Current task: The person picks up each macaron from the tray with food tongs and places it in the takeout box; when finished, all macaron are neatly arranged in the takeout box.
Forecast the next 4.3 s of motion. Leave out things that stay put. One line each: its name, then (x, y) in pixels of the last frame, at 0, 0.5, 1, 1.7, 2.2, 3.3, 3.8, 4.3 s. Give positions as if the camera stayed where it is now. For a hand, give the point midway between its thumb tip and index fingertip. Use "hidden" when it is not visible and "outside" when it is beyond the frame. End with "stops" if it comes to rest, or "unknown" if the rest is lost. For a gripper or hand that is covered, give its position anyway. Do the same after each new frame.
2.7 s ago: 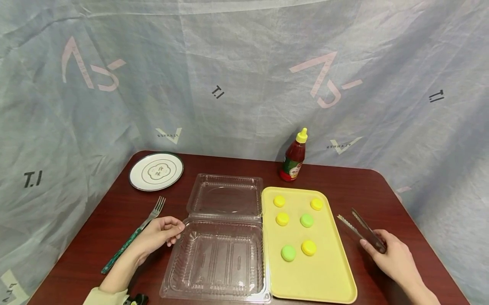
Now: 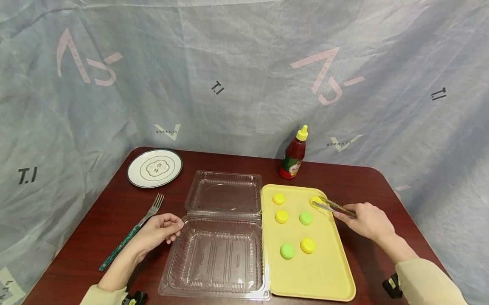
metal food tongs: (343, 212) (343, 212) (343, 211) (337, 204) (329, 202) (302, 205) (288, 207) (273, 212)
yellow macaron: (316, 202) (316, 201) (316, 201) (308, 193) (299, 193) (270, 198) (255, 204) (240, 208)
right hand: (340, 212) (339, 212) (340, 211) (334, 205) (326, 204) (304, 212) (291, 216) (272, 215)

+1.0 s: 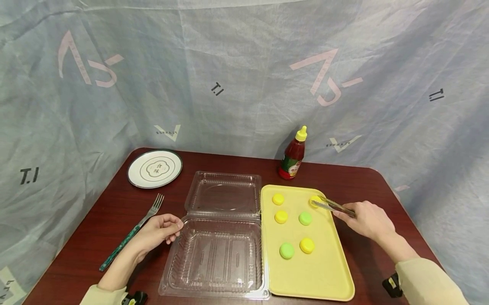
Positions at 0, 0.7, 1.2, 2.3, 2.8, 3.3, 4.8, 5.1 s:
metal food tongs: (342, 211) (336, 204) (328, 202) (301, 205) (287, 207) (272, 212) (232, 236) (229, 238)
yellow macaron: (315, 202) (307, 194) (298, 194) (269, 198) (255, 204) (240, 209) (203, 239) (202, 241)
right hand: (339, 212) (333, 206) (325, 204) (303, 213) (290, 216) (271, 216) (232, 238) (232, 242)

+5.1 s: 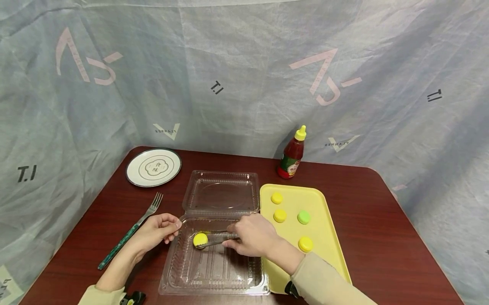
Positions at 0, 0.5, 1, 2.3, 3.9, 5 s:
metal food tongs: (228, 236) (227, 237) (226, 237) (275, 216) (332, 243) (338, 252)
right hand: (231, 241) (230, 241) (229, 238) (275, 223) (329, 246) (338, 259)

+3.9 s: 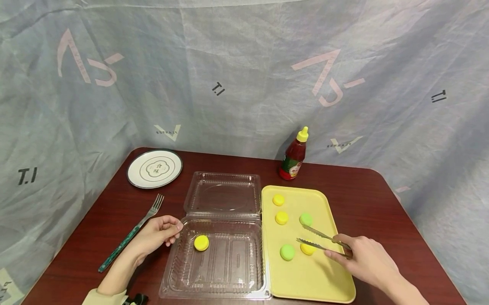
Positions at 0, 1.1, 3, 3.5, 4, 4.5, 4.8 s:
metal food tongs: (335, 246) (341, 255) (326, 233) (314, 229) (300, 230) (284, 232) (273, 237)
yellow macaron: (308, 247) (308, 247) (294, 227) (280, 225) (266, 228) (252, 233) (241, 238)
right hand: (331, 249) (341, 263) (325, 237) (313, 236) (300, 237) (283, 238) (273, 242)

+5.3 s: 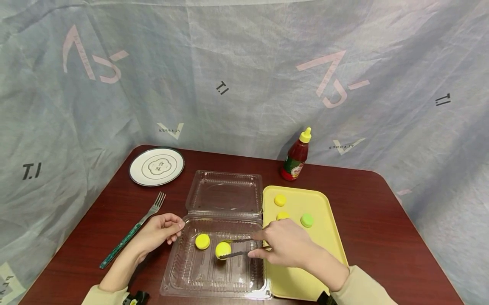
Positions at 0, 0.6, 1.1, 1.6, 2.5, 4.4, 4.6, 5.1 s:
metal food tongs: (254, 247) (238, 253) (231, 258) (227, 260) (226, 262) (281, 234) (299, 232) (316, 239)
yellow macaron: (223, 250) (208, 261) (201, 267) (197, 271) stops
right hand: (258, 253) (240, 258) (231, 261) (228, 266) (229, 268) (280, 238) (296, 237) (314, 243)

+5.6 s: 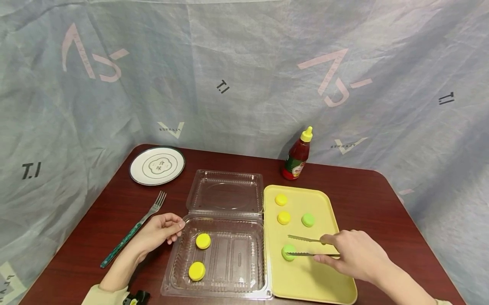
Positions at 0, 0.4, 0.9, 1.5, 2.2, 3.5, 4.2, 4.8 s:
metal food tongs: (322, 249) (324, 253) (324, 253) (324, 253) (321, 241) (282, 225) (261, 232) (254, 236)
green macaron: (289, 252) (289, 252) (289, 252) (289, 251) (288, 237) (250, 225) (230, 235) (225, 240)
right hand: (321, 252) (324, 259) (327, 262) (326, 262) (324, 250) (283, 231) (262, 237) (259, 243)

